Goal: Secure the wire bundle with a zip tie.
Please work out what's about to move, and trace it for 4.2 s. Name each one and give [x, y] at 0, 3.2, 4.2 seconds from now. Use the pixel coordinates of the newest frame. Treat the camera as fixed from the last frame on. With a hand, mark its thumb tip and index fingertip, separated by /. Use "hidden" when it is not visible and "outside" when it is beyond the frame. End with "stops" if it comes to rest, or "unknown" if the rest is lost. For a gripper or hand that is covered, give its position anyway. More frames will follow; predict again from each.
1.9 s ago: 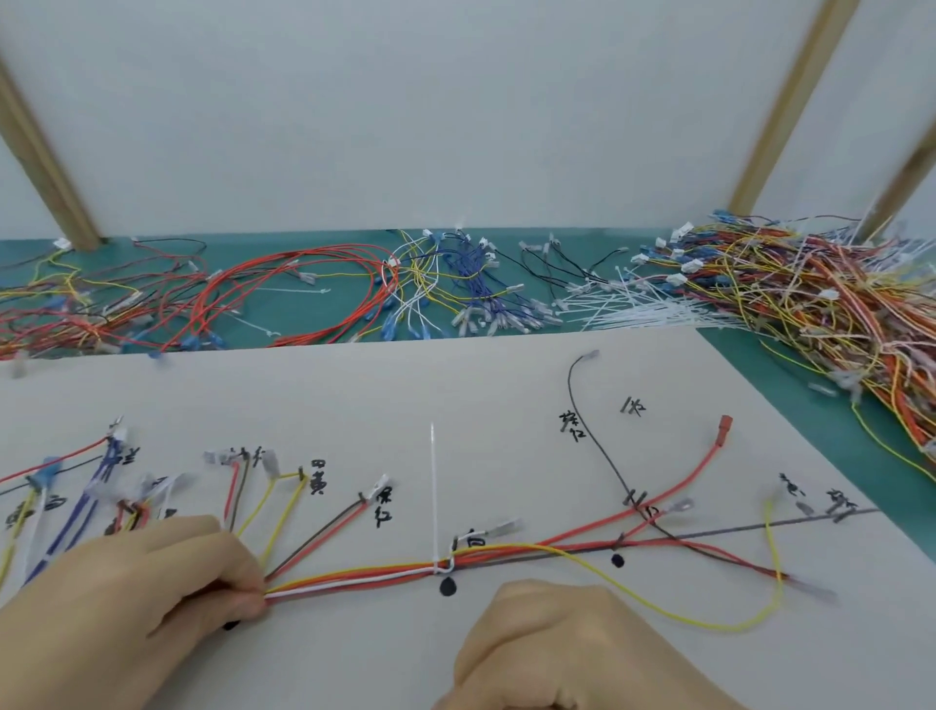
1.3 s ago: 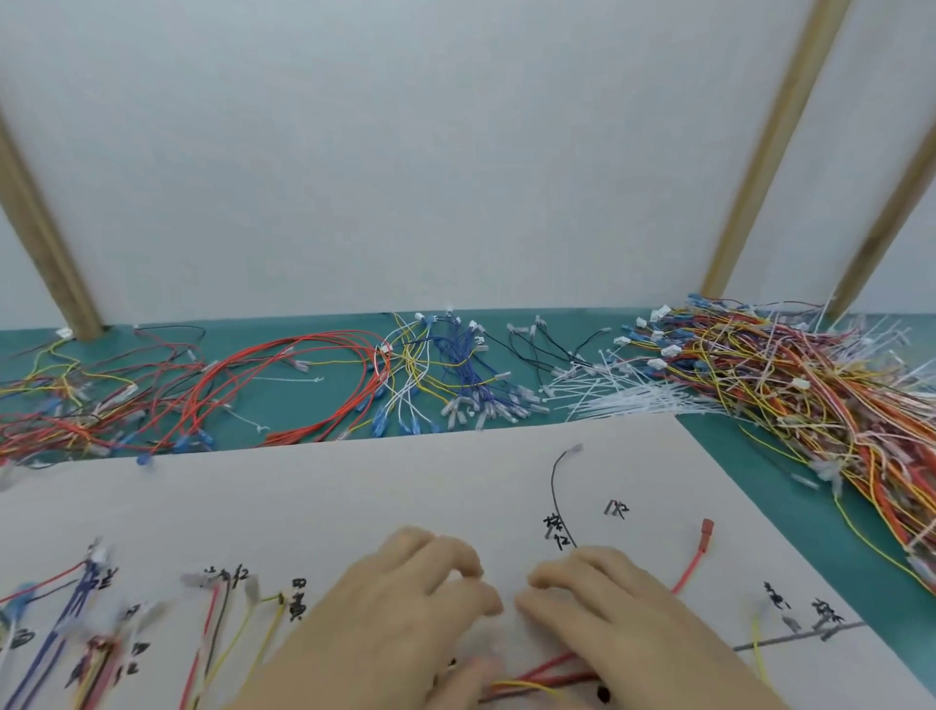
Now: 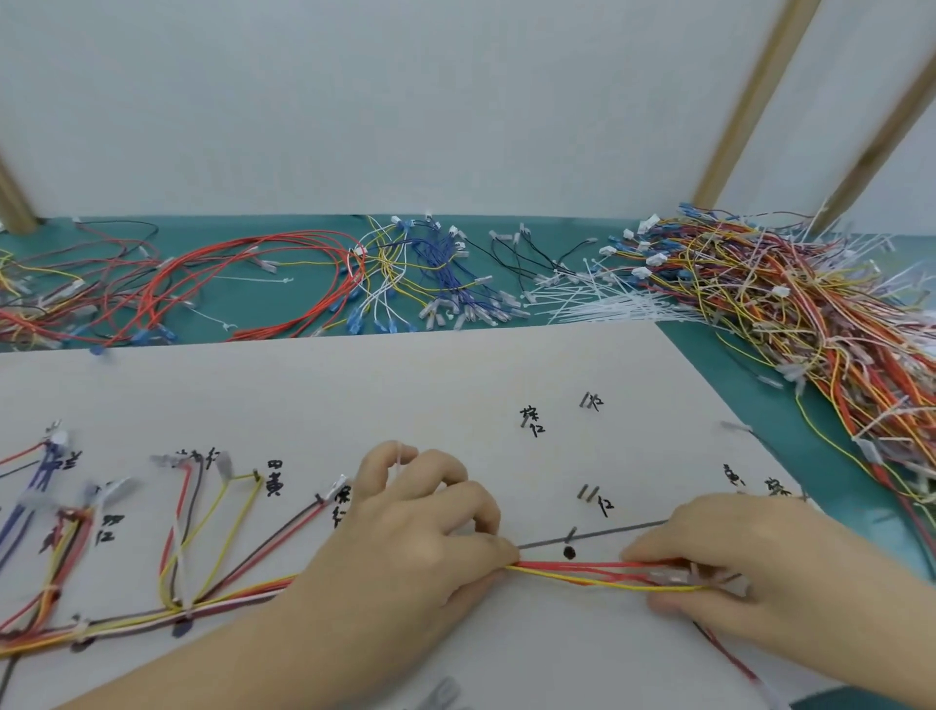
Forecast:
left hand: [493, 545]/[509, 559] [526, 627]/[554, 623] [488, 566]/[539, 571]
right hand: [644, 611]/[620, 597] [593, 485]/[576, 468] [605, 590]/[591, 568]

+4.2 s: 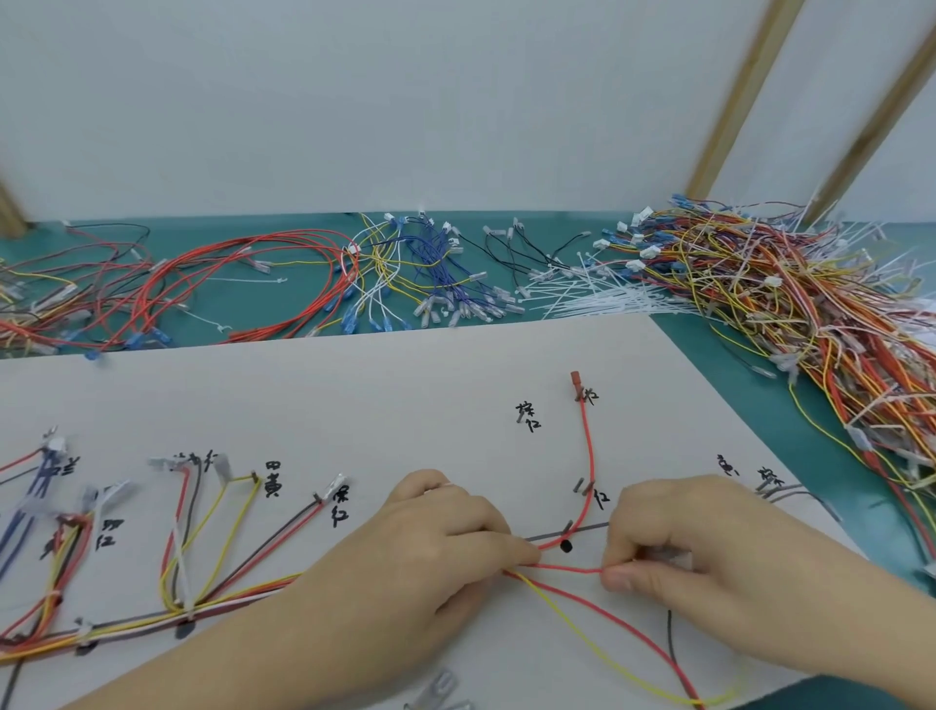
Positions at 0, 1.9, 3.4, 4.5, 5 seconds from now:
left hand: [486, 561]/[536, 564] [479, 585]/[536, 568] unknown

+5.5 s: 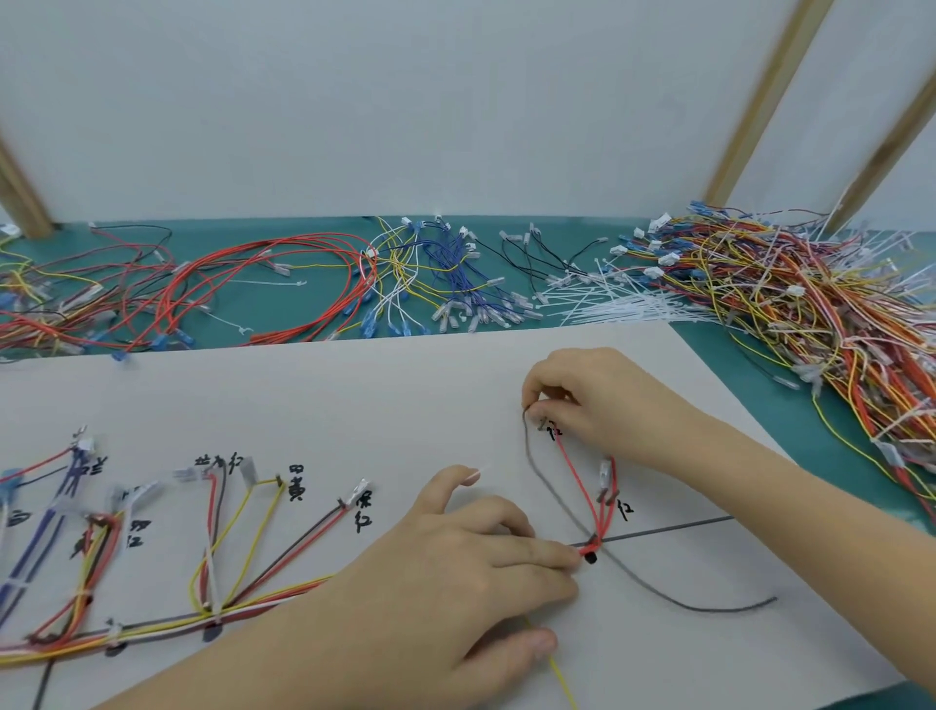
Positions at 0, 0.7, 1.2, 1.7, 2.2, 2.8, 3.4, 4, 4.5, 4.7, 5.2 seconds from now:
white labeled layout board: [336, 542] [336, 542] [336, 542] [336, 542] [336, 542] [336, 542] [336, 542] [341, 545] [343, 538] [359, 522] [359, 522]
left hand: [552, 643]/[572, 621] [538, 625]/[554, 625] [509, 544]/[539, 502] [563, 625]/[555, 567] [547, 577]/[558, 571] [537, 610]/[568, 572] [537, 604]/[577, 562] [539, 571]/[564, 554] [530, 536]/[520, 543] [525, 523]/[521, 530] [522, 533]/[535, 515]
right hand: [528, 403]/[524, 405] [547, 484]/[551, 493] [559, 566]/[542, 579] unknown

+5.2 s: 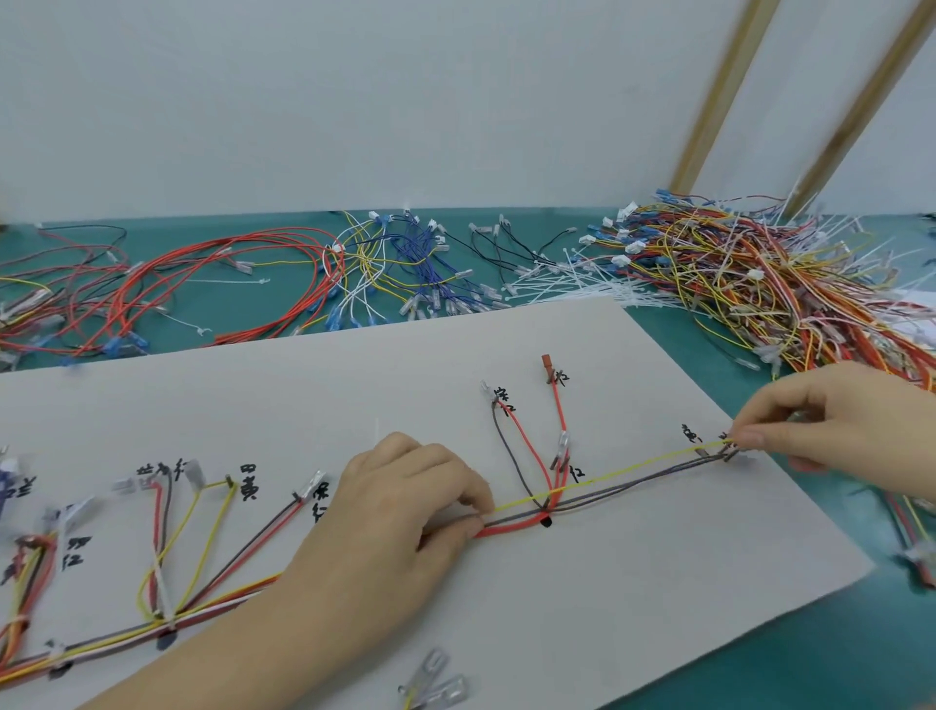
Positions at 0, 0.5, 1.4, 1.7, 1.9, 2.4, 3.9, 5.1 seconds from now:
multicolored wire harness: [237, 596] [238, 597] [254, 588] [246, 595] [244, 594] [242, 594] [252, 542] [249, 592]
white zip tie: hidden hidden hidden [536, 269] [553, 264] [543, 456] hidden [536, 466]
left hand: [485, 522]/[497, 503] [487, 523]/[498, 536] [494, 543]/[510, 566] [481, 558]/[509, 572] [482, 561]/[511, 569] [497, 529]/[489, 538] [555, 540]/[525, 563] [542, 489]/[543, 492]
right hand: [725, 436]/[722, 435] [742, 453]/[738, 442] [553, 284]/[536, 288] [554, 275]/[544, 278] [543, 270]/[534, 278] [529, 435]/[532, 450] [522, 439]/[531, 443] [529, 467]/[518, 482]

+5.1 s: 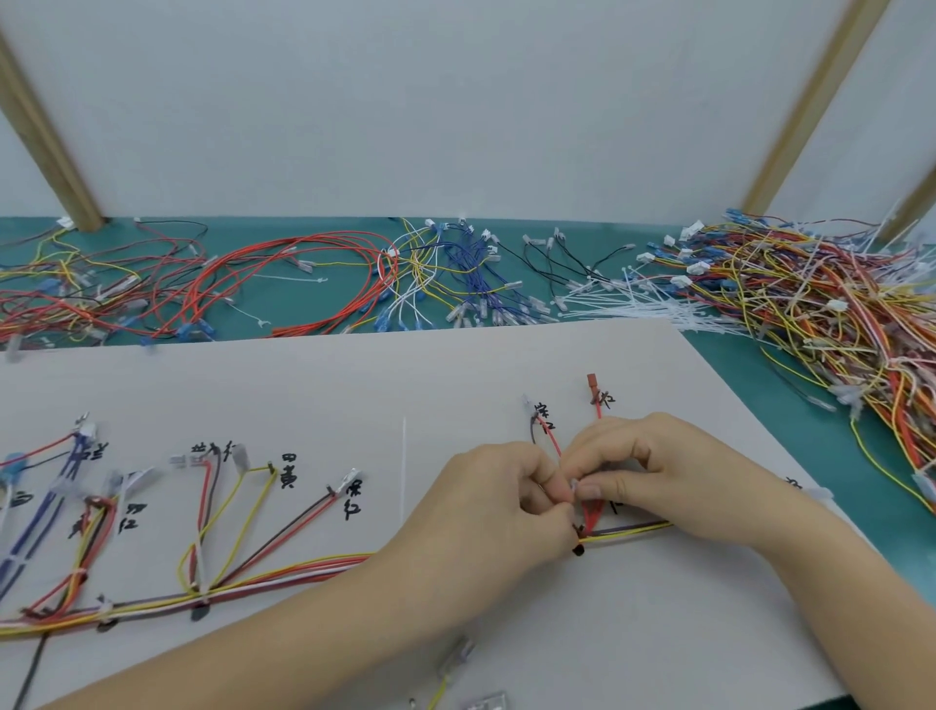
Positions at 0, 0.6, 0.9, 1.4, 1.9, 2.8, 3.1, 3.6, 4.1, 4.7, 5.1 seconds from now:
multicolored wire harness: [278, 578] [279, 578] [278, 577] [279, 577] [280, 577] [280, 573] [281, 574] [279, 575] [433, 549] [446, 548] [371, 569]
white zip tie: [572, 489] [573, 499] [569, 504] [580, 520] [591, 495] [584, 502] [579, 495] [592, 497] stops
left hand: [576, 514]/[577, 517] [578, 505]/[574, 502] [587, 503]/[583, 488] [581, 490]/[587, 520] [581, 513]/[571, 534] [576, 526]/[563, 549] [580, 522]/[565, 545] [566, 520]/[596, 511] [408, 567]/[423, 571] [418, 556]/[432, 565] [559, 506]/[572, 504]
right hand: [565, 489]/[552, 504] [572, 493]/[548, 497] [569, 502]/[558, 502] [580, 485]/[584, 488] [586, 429]/[590, 438] [558, 475]/[582, 483] [559, 463]/[577, 473] [532, 482]/[531, 460] [557, 560]/[546, 537] [573, 555]/[568, 542] [687, 533]/[679, 517]

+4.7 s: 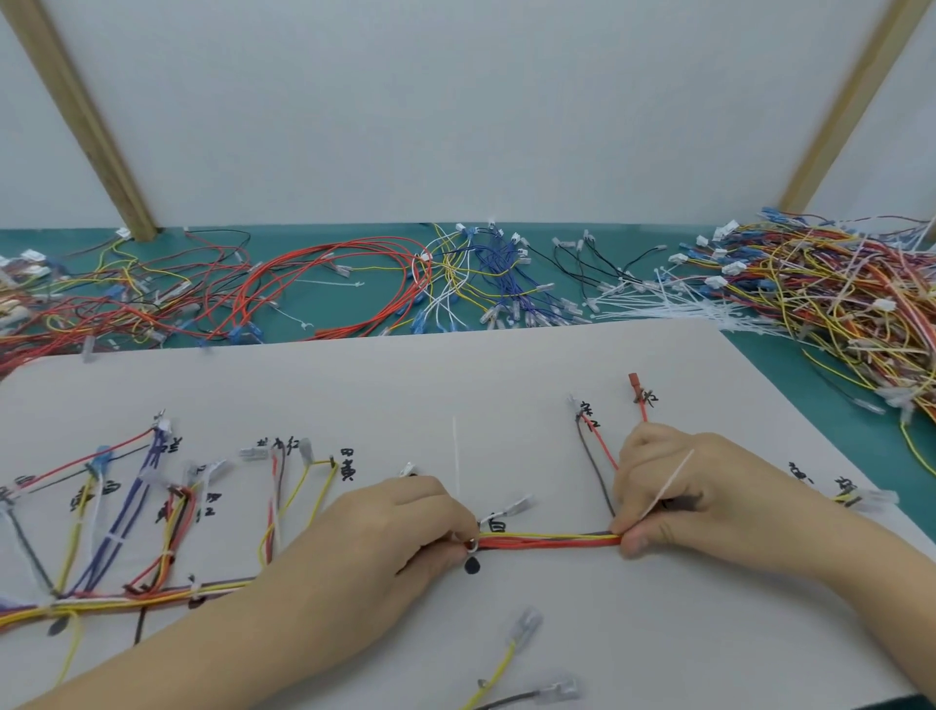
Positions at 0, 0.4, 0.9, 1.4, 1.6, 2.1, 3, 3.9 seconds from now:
multicolored wire harness: [490, 542] [416, 560] [501, 536] [515, 535] [511, 536] [510, 537] [507, 543] [503, 544]
left hand: [466, 547]/[478, 558] [601, 503]/[612, 502] [323, 327]/[350, 334] [303, 397]/[316, 395] [303, 396]/[315, 393] [261, 414]/[290, 403] [188, 482]/[172, 474] [127, 511]/[134, 480]
right hand: [615, 552]/[611, 539] [731, 533]/[722, 517] [586, 401]/[560, 401] [449, 435]/[445, 448] [444, 434]/[441, 447] [453, 434]/[441, 450] stops

